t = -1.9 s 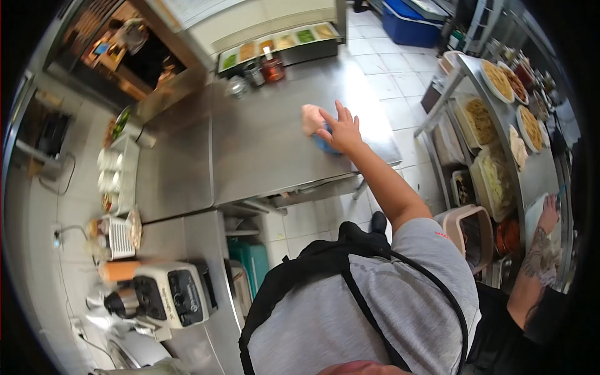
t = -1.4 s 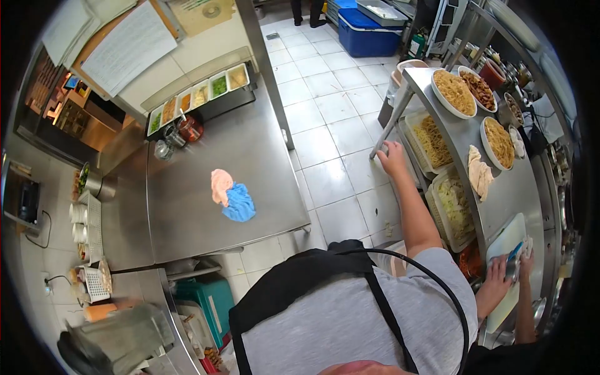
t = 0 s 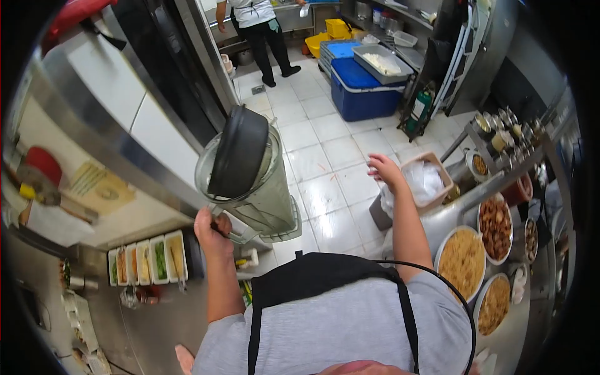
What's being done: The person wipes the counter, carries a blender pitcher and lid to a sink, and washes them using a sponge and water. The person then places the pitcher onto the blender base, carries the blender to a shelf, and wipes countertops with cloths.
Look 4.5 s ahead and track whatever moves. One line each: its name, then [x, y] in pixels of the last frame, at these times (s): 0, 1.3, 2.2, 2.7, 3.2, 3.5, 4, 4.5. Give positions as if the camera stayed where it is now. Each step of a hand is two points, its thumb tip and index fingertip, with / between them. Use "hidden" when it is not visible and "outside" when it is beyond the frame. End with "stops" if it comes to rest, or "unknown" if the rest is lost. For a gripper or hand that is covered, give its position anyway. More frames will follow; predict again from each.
clear blender pitcher: [253, 195] [233, 61] [229, 29] [210, 17] [212, 13] [222, 19] [230, 22] [228, 20]
black blender lid: [238, 152] [229, 41] [225, 17] [206, 6] [209, 5] [220, 11] [227, 15] [229, 14]
left hand: [205, 211]/[213, 220] [222, 48]/[224, 50] [220, 19]/[221, 20] [207, 8]/[209, 10] [206, 10]/[206, 11] [216, 16]/[216, 17] [224, 19]/[225, 19] [223, 19]/[221, 22]
right hand: [371, 160]/[369, 157] [323, 75]/[325, 79] [247, 18]/[247, 20] [247, 3]/[247, 5] [235, 5]/[236, 7] [239, 10]/[240, 9] [237, 10]/[238, 9] [228, 10]/[230, 9]

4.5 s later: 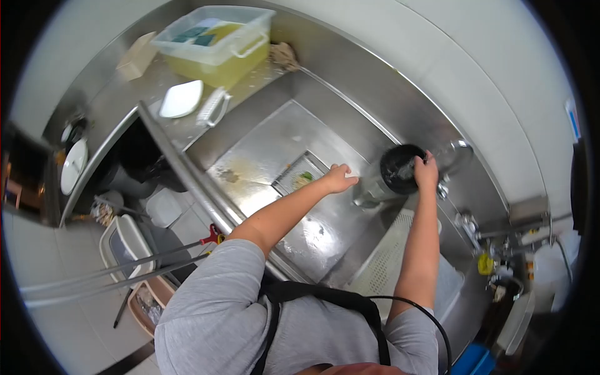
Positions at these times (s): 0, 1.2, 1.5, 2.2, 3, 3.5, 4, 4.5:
black blender lid: [403, 169] [402, 166] [407, 165] [407, 165] [410, 155] [362, 143] [362, 135] [405, 164]
gray and green sponge: hidden hidden [203, 22] [407, 200] [444, 192] [385, 126] [400, 145] [422, 141]
left hand: [356, 181]/[348, 171] [210, 57]/[217, 53] [198, 15]/[192, 14] [412, 197]/[420, 190] [416, 141]/[421, 146] [371, 151]/[376, 144] [347, 113]/[365, 117] [406, 140]/[416, 149]
right hand: [419, 157]/[428, 152] [419, 155]/[429, 158] [442, 192]/[448, 192] [431, 205]/[429, 188] [447, 192]/[452, 183] [379, 128]/[387, 116] [405, 136]/[408, 137] [419, 146]/[429, 134]

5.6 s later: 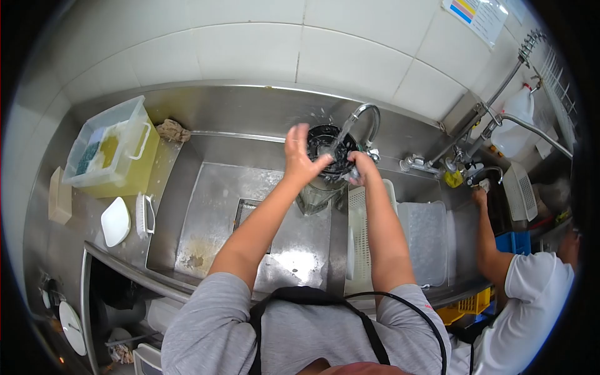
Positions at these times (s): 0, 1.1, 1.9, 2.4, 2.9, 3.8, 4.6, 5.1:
black blender lid: [329, 152] [330, 158] [326, 141] [337, 152] [324, 141] [339, 153] [334, 150] [336, 164]
gray and green sponge: [354, 172] [347, 153] [339, 164] [366, 141] [340, 158] [367, 135] [360, 134] [355, 134]
left hand: [328, 155]/[306, 127] [323, 145]/[316, 132] [320, 142]/[299, 122] [332, 163]/[334, 160] [306, 155]/[301, 132] [318, 143]/[326, 148] [329, 149]/[316, 134] [313, 182]/[316, 170]
right hand: [349, 158]/[350, 156] [350, 153]/[350, 146] [339, 152]/[343, 156] [363, 152]/[374, 134] [337, 150]/[344, 143] [356, 142]/[369, 130] [344, 142]/[334, 140] [356, 139]/[347, 139]

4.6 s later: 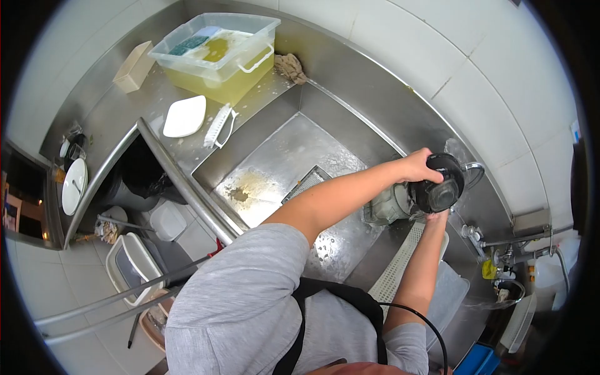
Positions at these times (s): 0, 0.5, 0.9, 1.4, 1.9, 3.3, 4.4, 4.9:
black blender lid: [437, 183] [431, 196] [415, 154] [270, 119] [196, 113] stops
gray and green sponge: [458, 183] [454, 179] [434, 184] [423, 180] [433, 192] [421, 167] [429, 172] [402, 175]
left hand: [440, 181]/[432, 159] [405, 199]/[416, 191] [412, 175]/[409, 156] [248, 107]/[257, 104] [178, 112]/[190, 111] [395, 218]/[385, 217] [399, 169]/[401, 163] [394, 173]/[396, 166]
right hand: [445, 181]/[437, 173] [452, 184]/[445, 179] [436, 183]/[441, 176] [427, 180]/[432, 177] [446, 189]/[439, 188] [414, 174]/[415, 166] [425, 176]/[430, 170] [398, 176]/[403, 172]

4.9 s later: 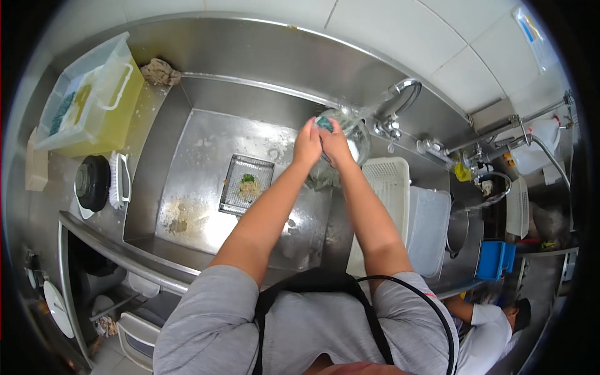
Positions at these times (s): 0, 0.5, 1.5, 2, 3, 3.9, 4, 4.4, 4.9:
clear blender pitcher: [336, 150] [338, 148] [283, 163] [307, 136] [295, 165] [307, 154] [301, 150] [308, 157] [310, 153]
gray and green sponge: [324, 125] [367, 113] [351, 119] [364, 95] [297, 160] [351, 127] [324, 128] [292, 150] [354, 135]
left hand: [313, 128]/[313, 119] [352, 178]/[345, 172] [249, 144]/[253, 153] [247, 136]/[257, 142] [281, 148]/[283, 159] [313, 162]/[315, 159] [320, 148]/[321, 143] [281, 164]/[286, 140] [281, 170]/[301, 150]
right hand: [320, 129]/[324, 120] [363, 117]/[365, 102] [346, 117]/[346, 107] [366, 94]/[362, 81] [294, 169]/[297, 159] [361, 117]/[362, 108] [326, 129]/[335, 115] [293, 156]/[298, 145] [355, 120]/[358, 117]

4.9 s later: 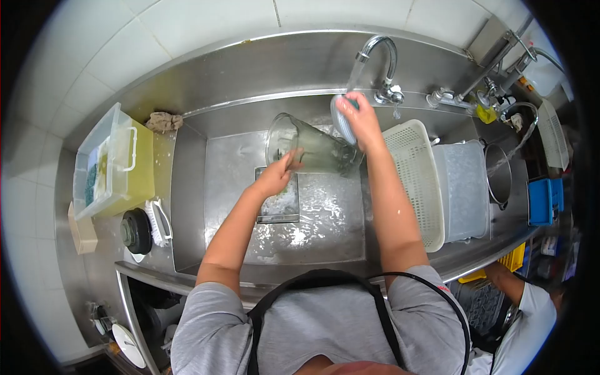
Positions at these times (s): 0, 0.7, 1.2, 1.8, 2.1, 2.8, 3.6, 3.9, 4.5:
clear blender pitcher: [313, 148] [335, 151] [321, 160] [309, 152] [310, 159] [305, 163] [335, 135] [328, 129] [328, 129]
gray and green sponge: [343, 117] [340, 98] [336, 132] [317, 141] [302, 154] [334, 149] [362, 107] [299, 98] hidden
left hand: [289, 173]/[302, 149] [323, 109]/[331, 128] [287, 119]/[317, 139] [304, 177]/[309, 150] [300, 182]/[307, 163] [296, 178]/[298, 170] [349, 112]/[339, 96] [294, 95]/[290, 97] [223, 104]/[215, 98]
right hand: [336, 103]/[342, 98] [335, 78]/[337, 74] [329, 127]/[322, 112] [309, 152]/[309, 139] [303, 163]/[303, 152] [326, 145]/[331, 140] [373, 80]/[362, 79] [342, 78]/[331, 84] [343, 70]/[339, 65]

